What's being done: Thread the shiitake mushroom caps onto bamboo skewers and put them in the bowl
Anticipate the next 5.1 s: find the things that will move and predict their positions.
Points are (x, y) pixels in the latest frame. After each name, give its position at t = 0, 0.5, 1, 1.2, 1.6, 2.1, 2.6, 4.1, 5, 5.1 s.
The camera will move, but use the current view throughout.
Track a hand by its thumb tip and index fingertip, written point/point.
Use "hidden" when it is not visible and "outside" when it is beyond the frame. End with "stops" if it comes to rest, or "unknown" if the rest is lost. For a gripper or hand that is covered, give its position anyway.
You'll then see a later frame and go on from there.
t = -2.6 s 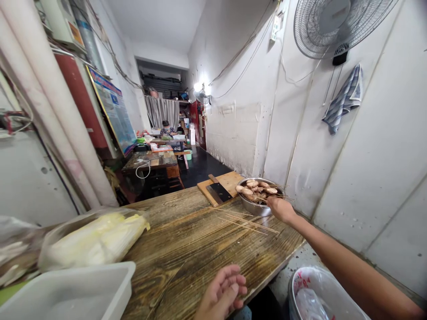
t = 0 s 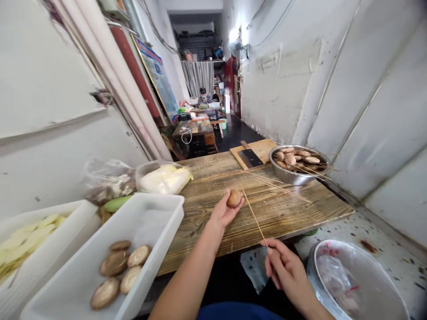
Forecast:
large shiitake mushroom cap: (234, 198) (223, 204) (227, 205) (228, 205) (227, 205) (228, 206) (229, 205) (237, 210) (222, 209) (226, 211)
bamboo skewer: (256, 221) (245, 239) (247, 237) (248, 237) (247, 236) (247, 235) (246, 234) (249, 240) (238, 227) (239, 227)
left hand: (231, 190)/(234, 190) (219, 196)/(226, 195) (222, 198)/(230, 196) (223, 198)/(230, 195) (222, 197)/(228, 195) (225, 198)/(229, 195) (226, 195)/(231, 194) (237, 200)/(240, 199) (213, 198)/(222, 198) (216, 199)/(225, 199)
right hand: (266, 247)/(258, 241) (262, 278)/(251, 261) (266, 279)/(255, 259) (267, 279)/(256, 260) (266, 278)/(255, 259) (264, 276)/(253, 260) (255, 256)/(248, 250) (248, 234)/(241, 240) (241, 231)/(238, 235) (239, 229)/(238, 237)

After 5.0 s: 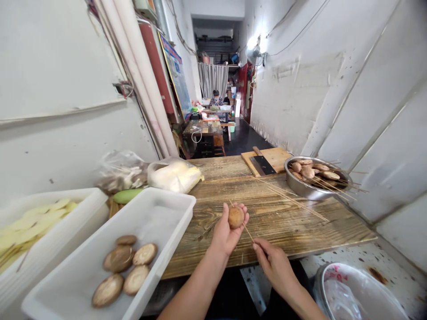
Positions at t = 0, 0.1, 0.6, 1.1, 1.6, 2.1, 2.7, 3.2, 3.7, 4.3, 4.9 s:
large shiitake mushroom cap: (236, 217) (240, 219) (242, 223) (233, 227) (231, 241) (238, 239) (254, 231) (248, 234) (252, 234) (276, 247) (268, 248)
small shiitake mushroom cap: (126, 240) (126, 240) (126, 240) (126, 240) (126, 240) (126, 240) (129, 242) (132, 243) (186, 188) (254, 199) (249, 208)
bamboo skewer: (252, 238) (253, 239) (257, 254) (249, 252) (245, 259) (246, 256) (264, 250) (256, 253) (262, 255) (287, 270) (280, 268)
left hand: (228, 204)/(237, 205) (231, 205)/(239, 206) (239, 209)/(244, 211) (198, 220)/(208, 213) (226, 219)/(229, 212) (240, 222)/(237, 218) (171, 237)/(173, 225) (141, 236)/(131, 239) (190, 198)/(194, 174) (254, 198)/(259, 196) (248, 205)/(253, 202)
right hand: (255, 243)/(251, 247) (253, 241)/(251, 249) (252, 239)/(251, 250) (252, 255)/(247, 258) (247, 264)/(242, 279) (248, 259)/(243, 274) (262, 255)/(257, 259) (255, 260)/(250, 265) (263, 259)/(257, 268) (290, 268)/(281, 282) (283, 265)/(273, 277)

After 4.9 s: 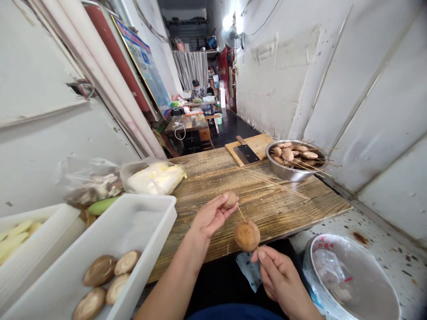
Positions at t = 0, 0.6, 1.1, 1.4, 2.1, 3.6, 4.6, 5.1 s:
large shiitake mushroom cap: (247, 236) (246, 235) (246, 235) (246, 236) (244, 232) (235, 222) (234, 228) (229, 216)
small shiitake mushroom cap: (229, 199) (229, 200) (232, 202) (233, 204) (233, 209) (226, 200) (227, 206) (222, 197)
bamboo skewer: (258, 252) (257, 252) (257, 252) (257, 253) (258, 253) (247, 245) (249, 250) (243, 246)
left hand: (227, 196)/(231, 193) (228, 197)/(232, 194) (231, 199)/(235, 197) (232, 201)/(236, 197) (236, 206)/(236, 207) (231, 208)/(236, 203) (223, 198)/(231, 197) (224, 204)/(229, 201)
right hand: (259, 250)/(252, 263) (257, 249)/(252, 262) (258, 248)/(253, 261) (257, 249)/(253, 262) (254, 244)/(251, 257) (242, 235)/(239, 247) (244, 236)/(243, 249) (251, 208)/(253, 213)

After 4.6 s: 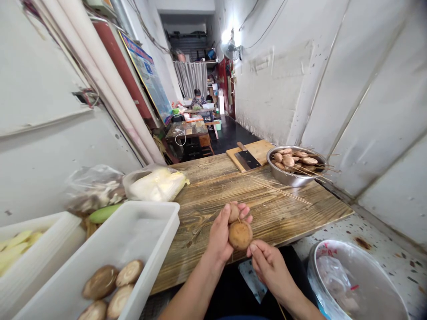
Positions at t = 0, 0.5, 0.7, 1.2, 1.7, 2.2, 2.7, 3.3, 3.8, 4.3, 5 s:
large shiitake mushroom cap: (240, 235) (234, 223) (231, 222) (226, 219) (221, 218) (220, 219) (230, 214) (222, 216) (216, 213) (220, 214) (222, 213)
small shiitake mushroom cap: (232, 212) (227, 204) (224, 204) (217, 205) (210, 206) (210, 205) (218, 200) (212, 201) (206, 199) (209, 198) (209, 198)
bamboo skewer: (256, 257) (249, 253) (245, 248) (244, 241) (240, 239) (241, 241) (246, 232) (240, 233) (237, 236) (241, 236) (244, 232)
bamboo skewer: hidden hidden (273, 188) (271, 189) (265, 225) (264, 230) (253, 227) (269, 181) (238, 258) (241, 252) (241, 251)
left hand: (228, 204)/(236, 203) (229, 211)/(233, 208) (227, 212)/(228, 207) (222, 213)/(225, 207) (218, 212)/(221, 209) (218, 211)/(221, 207) (228, 208)/(228, 204) (216, 206)/(221, 202) (208, 204)/(216, 202) (210, 204)/(219, 202) (212, 204)/(220, 201)
right hand: (250, 243)/(249, 257) (255, 215)/(256, 219) (270, 192)/(271, 188) (272, 193)/(273, 189) (256, 220)/(256, 226) (256, 226)/(253, 230) (243, 219)/(241, 220) (262, 195)/(260, 192) (267, 282)/(248, 261) (261, 281)/(246, 256) (259, 280)/(246, 255)

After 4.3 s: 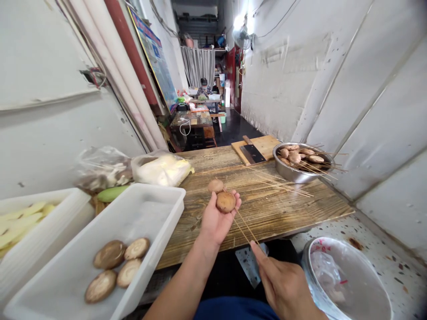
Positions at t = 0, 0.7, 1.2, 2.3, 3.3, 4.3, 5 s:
large shiitake mushroom cap: (225, 202) (228, 200) (228, 201) (232, 204) (236, 215) (226, 207) (227, 206)
small shiitake mushroom cap: (216, 186) (216, 185) (216, 186) (221, 187) (225, 195) (215, 193) (216, 191)
bamboo skewer: (245, 223) (248, 220) (249, 220) (252, 224) (246, 235) (242, 224) (248, 226)
left hand: (216, 192)/(226, 190) (219, 192)/(227, 189) (218, 192)/(227, 189) (225, 195)/(232, 192) (212, 190)/(230, 187) stops
right hand: (263, 264)/(251, 240) (262, 263)/(251, 239) (261, 264)/(250, 241) (262, 262)/(252, 242) (263, 256)/(252, 238) (253, 260)/(244, 243) (250, 259)/(244, 237)

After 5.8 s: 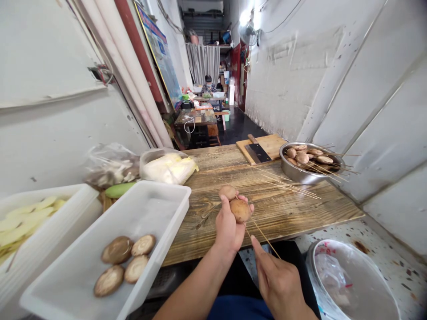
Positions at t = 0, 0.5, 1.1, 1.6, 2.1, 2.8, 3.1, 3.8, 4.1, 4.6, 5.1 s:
large shiitake mushroom cap: (240, 211) (237, 214) (238, 216) (241, 219) (239, 221) (239, 223) (240, 221) (239, 225) (238, 226) (227, 217) (226, 219)
small shiitake mushroom cap: (228, 192) (223, 197) (222, 199) (224, 199) (224, 200) (223, 202) (225, 202) (224, 203) (223, 203) (212, 198) (211, 199)
bamboo skewer: (259, 229) (257, 229) (260, 229) (261, 231) (257, 235) (259, 235) (261, 236) (258, 239) (257, 239) (251, 233) (250, 235)
bamboo skewer: (250, 236) (250, 236) (252, 239) (254, 242) (251, 248) (251, 245) (250, 243) (249, 247) (248, 249) (245, 244) (244, 246)
left hand: (224, 194)/(238, 193) (212, 191)/(226, 187) (209, 194)/(224, 189) (212, 197)/(235, 189) (212, 196)/(237, 189) (213, 197)/(236, 193) (215, 195)/(238, 193) (213, 195)/(237, 193) (212, 195)/(237, 193) (202, 194)/(225, 191) (199, 197)/(224, 190)
right hand: (261, 258)/(255, 236) (267, 260)/(255, 241) (270, 263)/(258, 244) (277, 271)/(263, 246) (265, 268)/(249, 252) (268, 269)/(249, 253) (270, 271)/(254, 245) (269, 279)/(254, 249) (266, 273)/(249, 253) (272, 281)/(254, 252) (272, 281)/(258, 253)

